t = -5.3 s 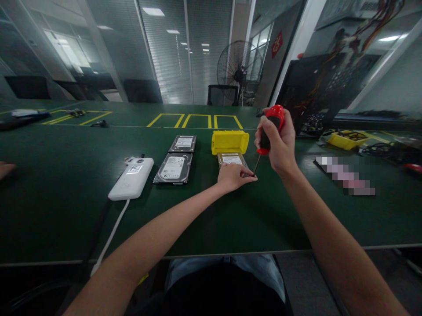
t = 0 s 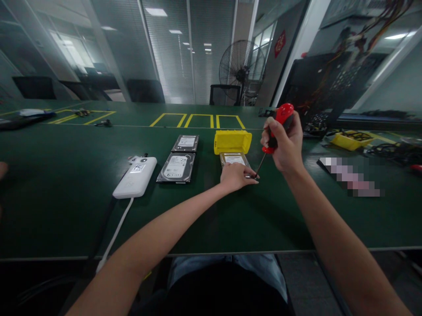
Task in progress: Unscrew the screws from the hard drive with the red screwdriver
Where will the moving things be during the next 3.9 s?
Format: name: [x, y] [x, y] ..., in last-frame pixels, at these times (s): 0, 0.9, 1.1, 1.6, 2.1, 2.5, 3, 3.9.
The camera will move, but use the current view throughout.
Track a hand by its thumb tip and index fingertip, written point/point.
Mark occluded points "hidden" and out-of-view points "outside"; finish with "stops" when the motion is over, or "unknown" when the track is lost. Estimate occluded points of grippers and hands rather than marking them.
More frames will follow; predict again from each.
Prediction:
right hand: [272, 122]/[276, 117] [279, 118]/[272, 115] [279, 119]/[273, 113] [273, 121]/[276, 115] [281, 117]/[276, 111] [270, 123]/[270, 116] [268, 122]/[282, 116] [283, 116]/[285, 115]

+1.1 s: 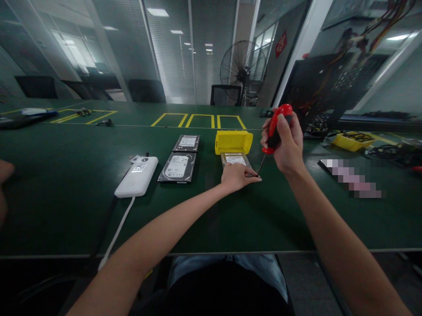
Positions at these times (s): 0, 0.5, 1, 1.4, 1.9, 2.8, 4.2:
right hand: [280, 120]/[274, 114] [274, 122]/[277, 116] [282, 118]/[277, 111] [271, 123]/[271, 116] [269, 123]/[283, 117] [284, 117]/[286, 116] [294, 113]/[273, 113]

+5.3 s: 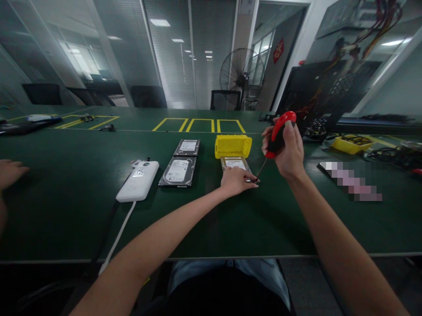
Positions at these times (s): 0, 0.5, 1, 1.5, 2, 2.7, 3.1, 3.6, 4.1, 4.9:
right hand: [288, 125]/[276, 123] [281, 128]/[277, 119] [276, 129]/[276, 125] [267, 134]/[278, 125] [281, 126]/[274, 118] [274, 129]/[278, 128] [280, 125]/[268, 124] [275, 129]/[276, 128] [288, 125]/[270, 124] [289, 125]/[286, 119]

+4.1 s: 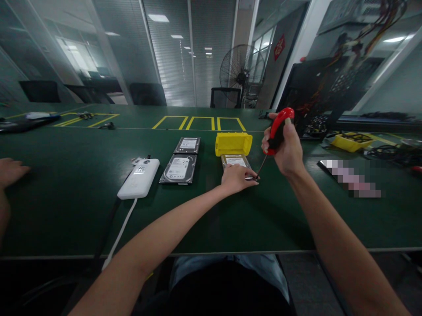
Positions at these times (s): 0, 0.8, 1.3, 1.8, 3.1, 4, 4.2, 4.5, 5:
right hand: [289, 122]/[271, 120] [290, 121]/[287, 116] [298, 118]/[287, 115] [283, 123]/[286, 121] [289, 122]/[283, 119] [273, 128]/[281, 120] [268, 131]/[284, 117] [279, 126]/[273, 124] [266, 133]/[279, 124]

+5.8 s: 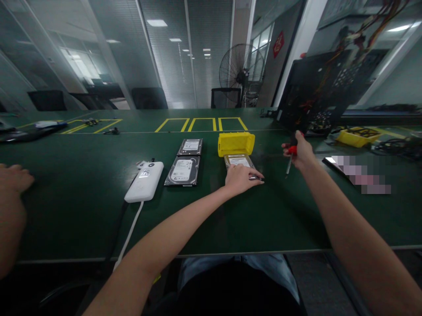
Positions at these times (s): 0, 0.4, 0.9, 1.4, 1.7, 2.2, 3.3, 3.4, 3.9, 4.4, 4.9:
red and black screwdriver: [293, 151] [286, 163] [277, 164] [272, 164] stops
left hand: [264, 181]/[263, 176] [262, 183]/[263, 175] [262, 181]/[263, 177] [262, 181]/[264, 177] [262, 181]/[263, 177] [261, 181]/[263, 175] [244, 182]/[233, 178] [244, 182]/[233, 177] [242, 181]/[231, 177] [241, 182]/[229, 179] [240, 181]/[228, 182]
right hand: [297, 132]/[292, 137] [275, 155]/[284, 151] [267, 157]/[273, 150] [262, 158]/[267, 151] [262, 159]/[267, 151] [264, 151]/[266, 145] [224, 150]/[222, 149] [224, 150]/[223, 148] [224, 149]/[223, 149] [233, 174]/[231, 174] [235, 178]/[231, 176]

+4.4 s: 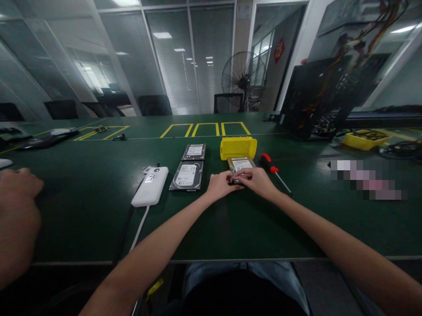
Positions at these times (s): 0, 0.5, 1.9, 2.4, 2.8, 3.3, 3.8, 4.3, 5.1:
red and black screwdriver: [272, 168] [272, 168] [272, 168] [272, 168] [272, 168] [272, 168] [272, 168] [272, 168] [277, 149]
right hand: [236, 178]/[234, 178] [239, 183]/[234, 180] [241, 183]/[237, 181] [241, 183]/[236, 182] [241, 184]/[236, 183] [241, 184]/[235, 181] [242, 185]/[233, 181] [243, 182]/[236, 178] [271, 153]/[271, 148]

